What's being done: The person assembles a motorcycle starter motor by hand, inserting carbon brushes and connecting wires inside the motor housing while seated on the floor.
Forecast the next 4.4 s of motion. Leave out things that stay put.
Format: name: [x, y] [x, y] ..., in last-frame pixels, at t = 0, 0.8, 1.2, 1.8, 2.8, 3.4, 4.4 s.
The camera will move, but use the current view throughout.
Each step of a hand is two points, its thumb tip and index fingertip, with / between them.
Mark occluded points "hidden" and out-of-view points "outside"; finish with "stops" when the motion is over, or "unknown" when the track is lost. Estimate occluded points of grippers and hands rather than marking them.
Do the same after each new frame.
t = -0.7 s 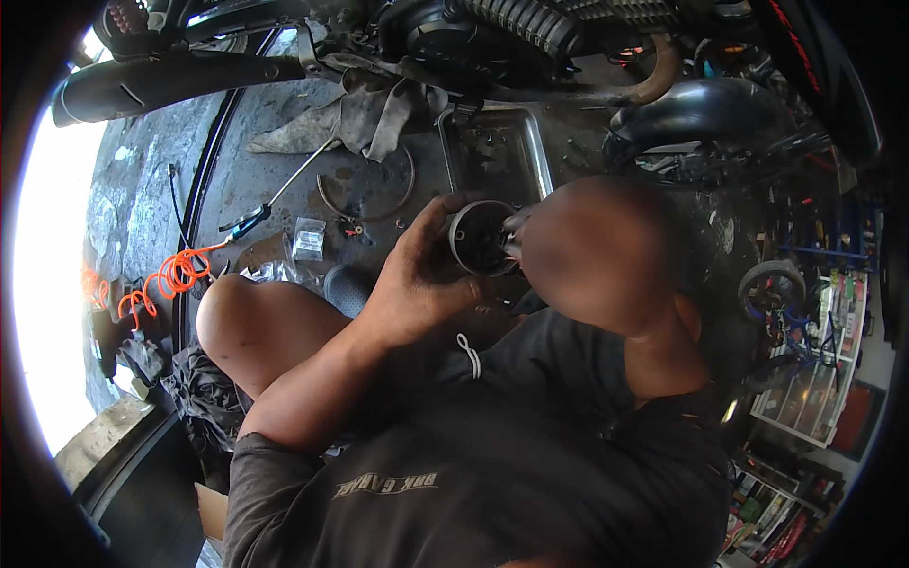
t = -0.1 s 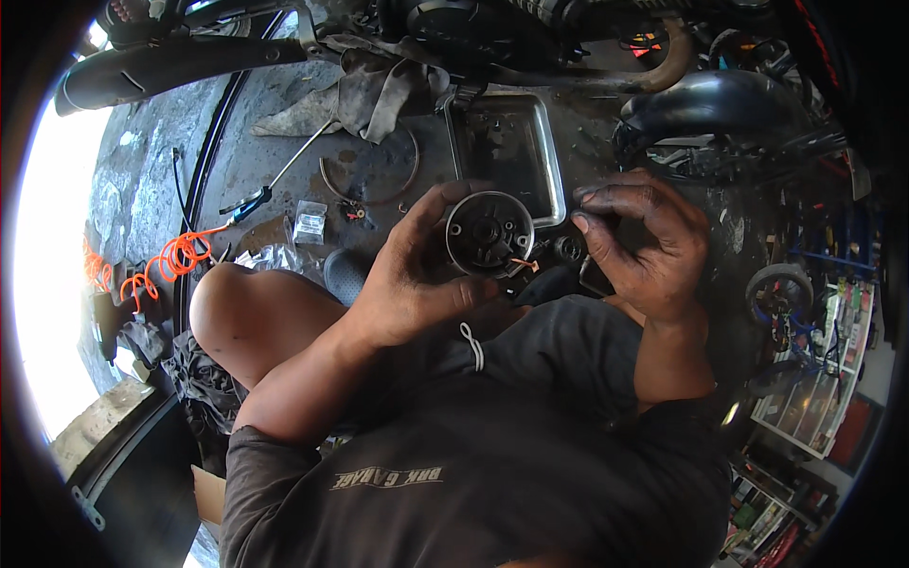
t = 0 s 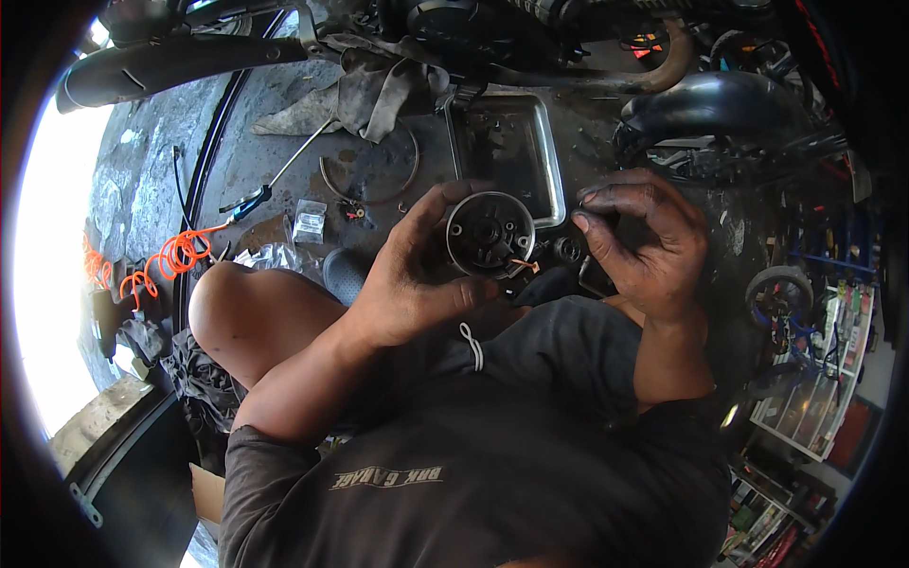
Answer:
round metal starter motor housing with copper wire: [490, 234] [497, 239] [493, 243] [502, 242] [312, 131] [273, 121] [477, 212]
left hand: [492, 292]/[489, 193] [507, 284]/[495, 197] [506, 289]/[498, 207] [511, 297]/[504, 206] [326, 183]/[313, 117] [292, 147]/[290, 89] [494, 267]/[477, 176]
right hand: [584, 212]/[591, 203] [499, 250]/[510, 214] [498, 247]/[512, 213] [546, 282]/[498, 252] [456, 222]/[455, 210] [411, 221]/[404, 216] [494, 237]/[486, 215]

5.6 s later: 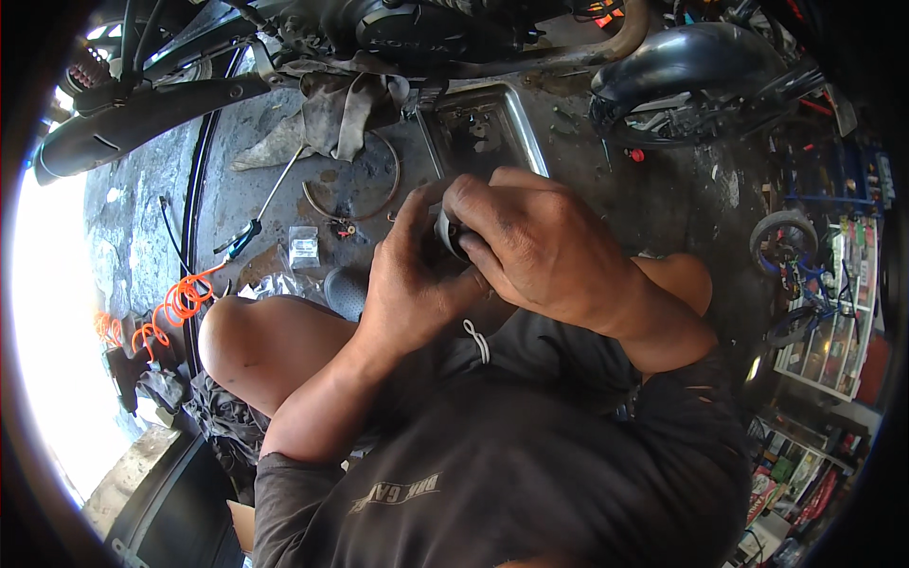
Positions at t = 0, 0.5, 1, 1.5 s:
round metal starter motor housing with copper wire: [463, 227] [471, 225] [471, 224] [418, 201]
left hand: [487, 268]/[451, 189] [494, 275]/[465, 187] [484, 281]/[458, 187] [458, 265]/[405, 157]
right hand: [468, 237]/[457, 210] [487, 217]/[493, 202] [581, 160]/[595, 148] [482, 260]/[473, 240]

